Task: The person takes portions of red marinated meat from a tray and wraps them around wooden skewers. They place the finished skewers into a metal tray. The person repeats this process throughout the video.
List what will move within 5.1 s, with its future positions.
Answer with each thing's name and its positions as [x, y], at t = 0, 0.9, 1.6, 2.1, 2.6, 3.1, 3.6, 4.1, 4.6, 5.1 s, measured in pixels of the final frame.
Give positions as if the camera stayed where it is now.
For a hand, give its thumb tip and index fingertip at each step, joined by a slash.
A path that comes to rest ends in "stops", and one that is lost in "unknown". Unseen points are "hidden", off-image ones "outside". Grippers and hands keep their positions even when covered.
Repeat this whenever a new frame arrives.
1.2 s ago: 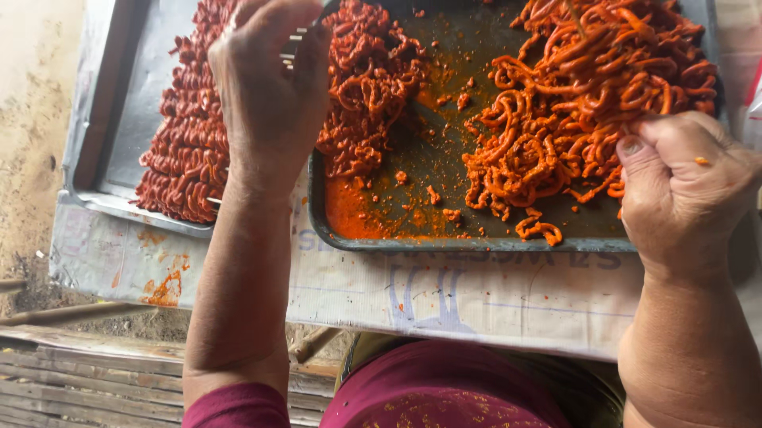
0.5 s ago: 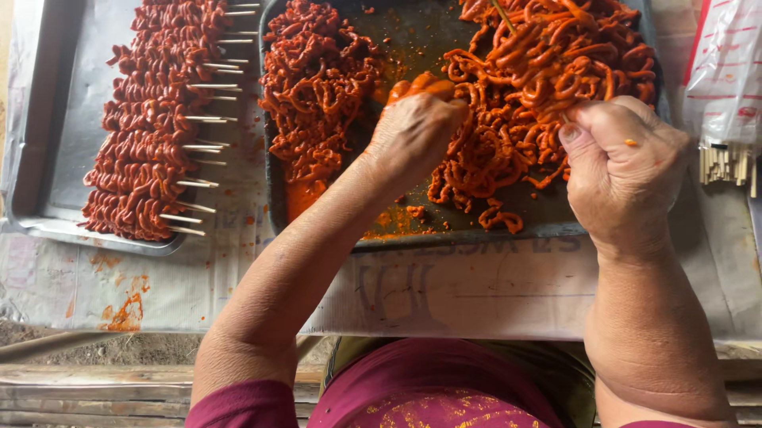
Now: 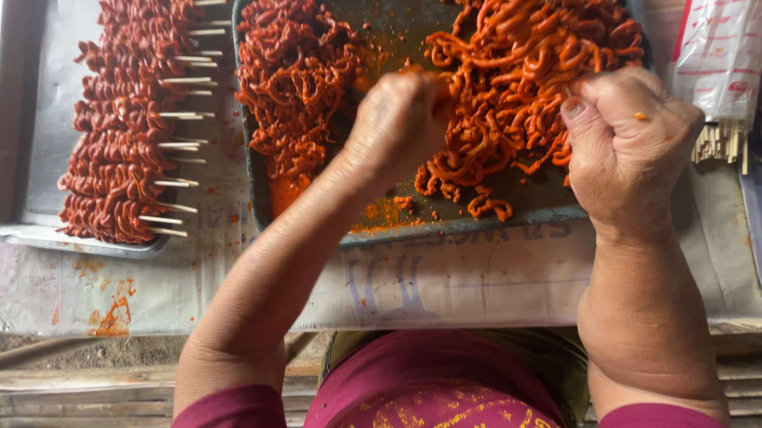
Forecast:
wooden skewer partly threaded with red meat: [539, 50] [557, 56] [557, 61] [559, 59] [557, 60] [552, 53] [548, 55] [537, 62] [540, 59] [550, 60]
small tangled clump of marinated meat: [455, 149] [473, 157] [426, 146] [425, 150] [412, 163] [411, 153] stops
single strand of marinated meat: hidden hidden hidden hidden hidden hidden hidden [369, 106] [342, 82] [311, 90]
left hand: [448, 100]/[444, 104] [482, 180]/[485, 126] [405, 107]/[432, 66] [456, 161]/[449, 152] [432, 91]/[435, 49] [396, 110]/[381, 106] [366, 94]/[365, 86] [367, 101]/[374, 98] [312, 69]/[313, 68] [311, 62]/[313, 55]
right hand: [578, 104]/[582, 107] [584, 110]/[587, 110] [590, 114]/[590, 112] [593, 117]/[593, 115] [596, 114]/[596, 112] [594, 115]/[594, 113] [590, 116]/[591, 113] [584, 123]/[587, 121] stops

